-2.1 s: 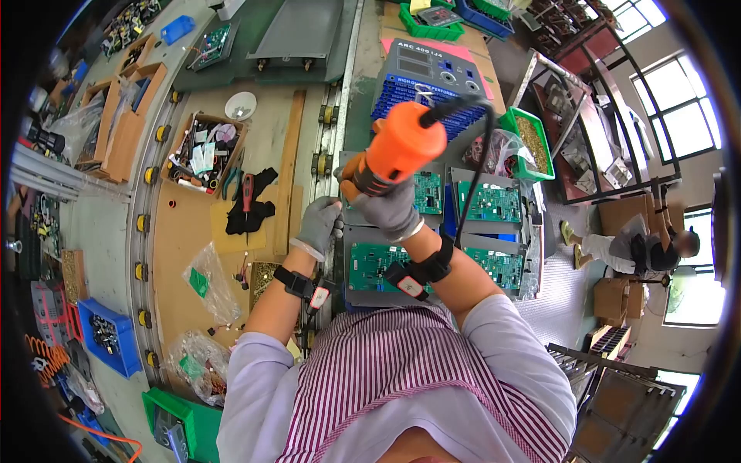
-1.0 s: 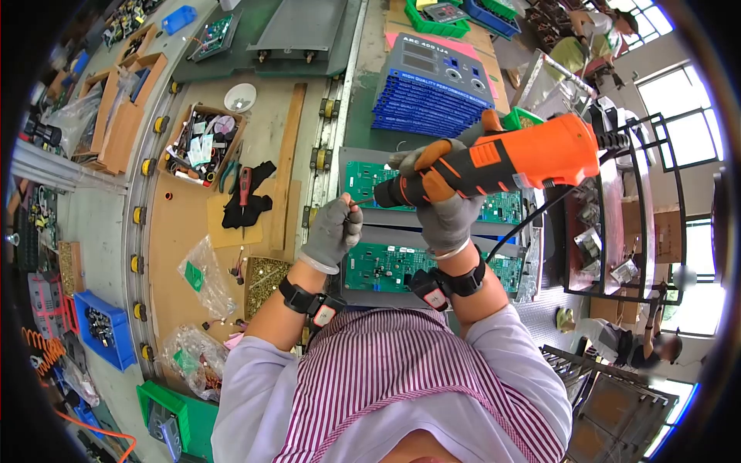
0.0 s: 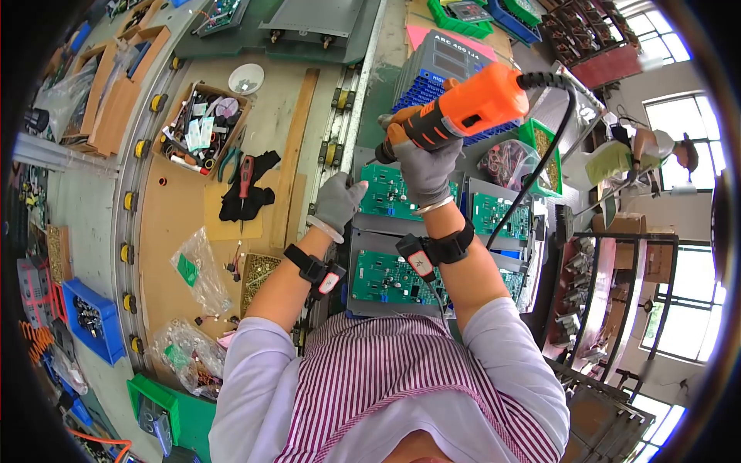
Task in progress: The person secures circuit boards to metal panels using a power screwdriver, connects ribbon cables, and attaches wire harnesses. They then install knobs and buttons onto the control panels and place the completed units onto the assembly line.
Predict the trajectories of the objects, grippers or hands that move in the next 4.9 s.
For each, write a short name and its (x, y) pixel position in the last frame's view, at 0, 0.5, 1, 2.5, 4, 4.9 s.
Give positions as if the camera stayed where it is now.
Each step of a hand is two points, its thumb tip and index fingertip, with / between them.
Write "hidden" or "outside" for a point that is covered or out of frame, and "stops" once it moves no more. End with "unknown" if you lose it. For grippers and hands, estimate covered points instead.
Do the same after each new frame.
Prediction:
orange power screwdriver: (457, 113) (444, 101) (506, 154) (630, 307) (652, 408) (544, 343)
left hand: (367, 183)/(353, 191) (363, 184)/(349, 188) (355, 181)/(348, 187) (394, 200)/(396, 203) (345, 202)/(354, 196) (512, 313)/(505, 314)
right hand: (392, 130)/(403, 113) (384, 126)/(412, 98) (439, 148)/(458, 141) (508, 222)/(515, 209) (596, 353)/(601, 323) (530, 328)/(527, 326)

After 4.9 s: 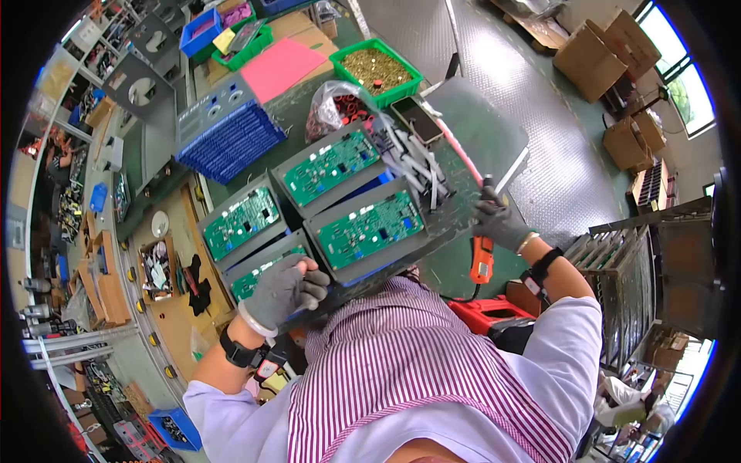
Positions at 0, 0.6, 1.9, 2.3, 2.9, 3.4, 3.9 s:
orange power screwdriver: (483, 245) (480, 191) (464, 192) stops
left hand: (303, 264)/(312, 267) (373, 89)/(374, 85) (313, 280)/(325, 270) (287, 341)/(299, 331) (280, 351)/(292, 341) (349, 310)/(300, 266) (356, 300)/(366, 304)
right hand: (485, 232)/(479, 233) (474, 192)/(465, 179) (424, 153)/(425, 143) (424, 148)/(425, 134) (427, 124)/(428, 113) (367, 259)/(340, 247) (344, 274)/(323, 254)

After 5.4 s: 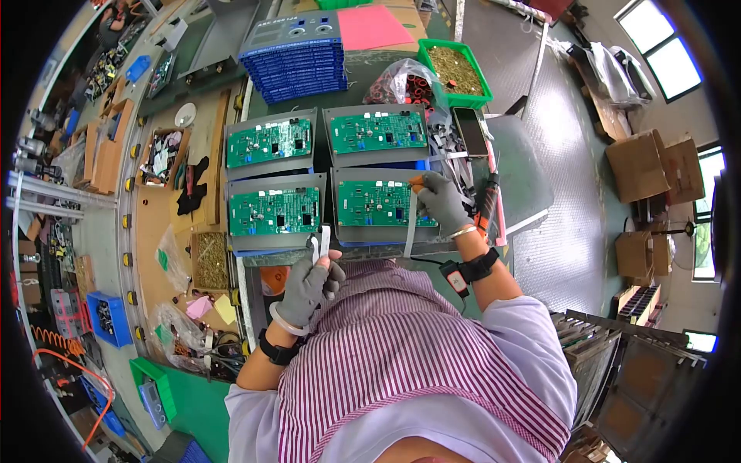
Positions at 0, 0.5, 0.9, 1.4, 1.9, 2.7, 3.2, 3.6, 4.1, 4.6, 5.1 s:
grey ribbon cable: (325, 242) (333, 241) (343, 240) (342, 239) (368, 214) (409, 147) (412, 143) (410, 137) stops
grey ribbon cable: (314, 248) (321, 248) (331, 247) (331, 246) (354, 219) (382, 214) (348, 219) (333, 223) (293, 218) (302, 221) (304, 223)
left hand: (324, 257)/(337, 256) (331, 258)/(345, 258) (341, 256)/(354, 256) (339, 252)/(353, 255) (363, 228)/(378, 234) (388, 219)/(395, 224) (354, 224)/(366, 227) (332, 234)/(350, 238) (286, 233)/(304, 239) (300, 253)/(307, 254) (291, 262)/(290, 261)
right hand: (422, 191)/(415, 185) (425, 186)/(427, 180) (424, 184)/(427, 179) (426, 184)/(425, 177) (413, 183)/(404, 173) (417, 111)/(412, 106) (408, 110)/(407, 107) (350, 182)/(339, 175) (296, 202)/(295, 198) (299, 193)/(303, 185) (394, 132)/(393, 126)

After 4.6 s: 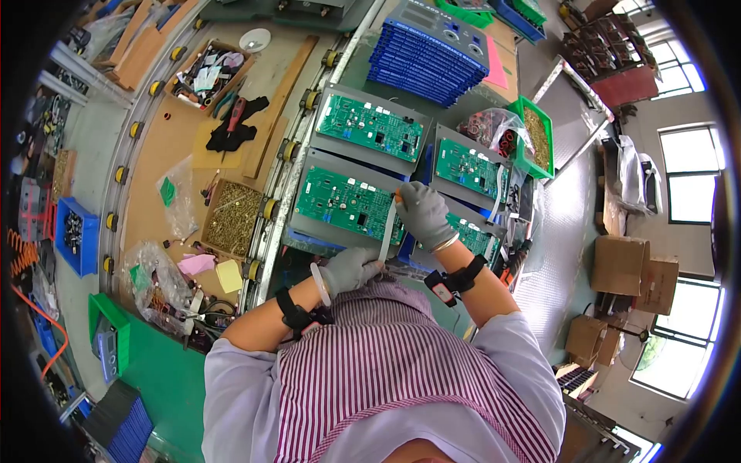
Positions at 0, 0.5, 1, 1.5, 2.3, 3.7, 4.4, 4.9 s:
grey ribbon cable: hidden hidden hidden (497, 169) (407, 157) (408, 150) stops
left hand: (383, 265)/(383, 266) (360, 267)/(354, 263) (373, 269)/(367, 265) (351, 279)/(344, 272) (302, 290)/(299, 283) (221, 309)/(219, 308) (200, 280)/(195, 278) (203, 284)/(197, 278)
right hand: (398, 201)/(404, 194) (508, 191)/(507, 184) (534, 219)/(534, 211) (532, 147)/(520, 135) (413, 119)/(411, 113) (412, 120)/(409, 115) (411, 201)/(400, 180) (349, 219)/(336, 199)

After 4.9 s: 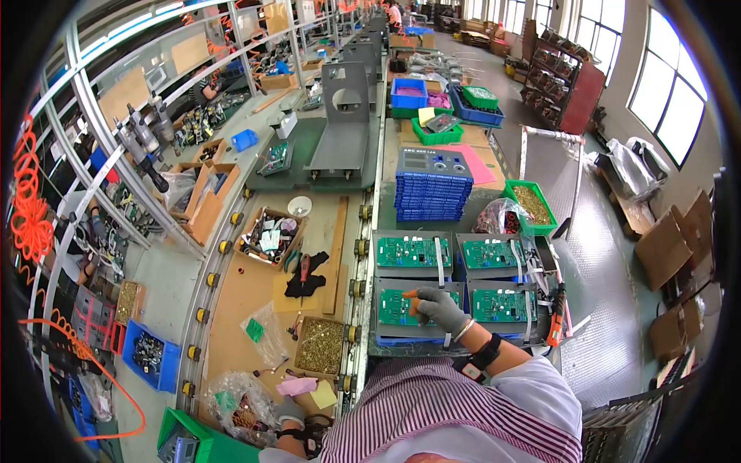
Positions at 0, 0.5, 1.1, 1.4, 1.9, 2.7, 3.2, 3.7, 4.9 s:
grey control panel with circuit board: (412, 252) (412, 252) (412, 252) (412, 252) (412, 252) (412, 252) (412, 252) (417, 253) (468, 223)
black switch with pink wires: hidden (258, 397) (290, 366) (305, 359) (427, 323) (523, 301) (510, 290) (511, 293) (510, 222)
black switch with pink wires: hidden hidden (311, 361) (325, 339) (487, 297) hidden hidden hidden hidden
left hand: (296, 403)/(289, 400) (266, 397)/(261, 393) (299, 366)/(298, 361) (317, 367)/(314, 360) (421, 338)/(426, 331) (521, 316)/(522, 310) (487, 304)/(493, 289) (379, 264)/(398, 246) (428, 219)/(432, 215)
right hand: (420, 303)/(408, 296) (381, 313)/(371, 306) (321, 361)/(315, 357) (336, 335)/(329, 331) (497, 302)/(493, 297) (548, 308)/(551, 299) (525, 298)/(521, 285) (521, 298)/(512, 291) (515, 240)/(527, 227)

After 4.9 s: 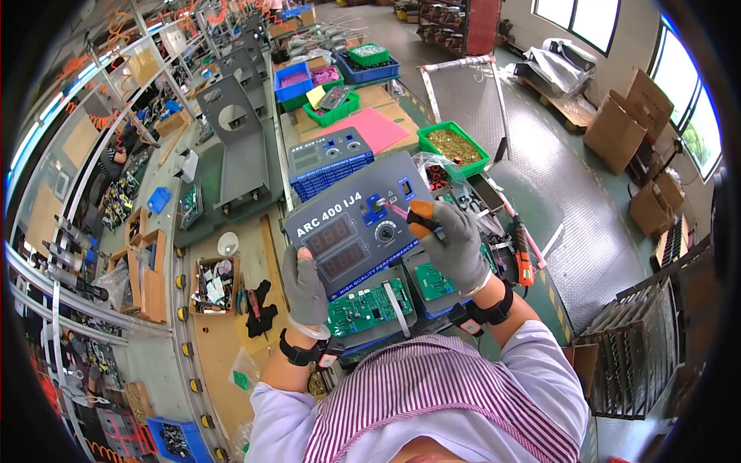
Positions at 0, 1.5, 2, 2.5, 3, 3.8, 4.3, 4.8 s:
grey control panel with circuit board: (359, 225) (402, 247) (363, 235) (340, 249) stops
grey ribbon cable: (396, 308) (396, 308) (396, 308) (396, 308) (396, 308) (396, 308) (396, 311) (385, 273)
black switch with pink wires: (401, 213) hidden (379, 222) hidden hidden hidden hidden hidden
black switch with pink wires: hidden hidden hidden hidden (503, 263) (486, 237) (478, 245) (453, 257)
left hand: (302, 250)/(313, 237) (356, 309)/(346, 285) (306, 254)/(314, 249) (296, 251)/(298, 256) (303, 266)/(299, 262) (324, 343)/(329, 340) (331, 355)/(332, 354) (334, 319)/(321, 313)
right hand: (416, 230)/(424, 211) (428, 244)/(446, 177) (435, 232)/(447, 187) (512, 261)/(510, 254) (504, 268)/(507, 260) (499, 255)/(497, 241) (490, 260)/(485, 243) (465, 277)/(469, 254)

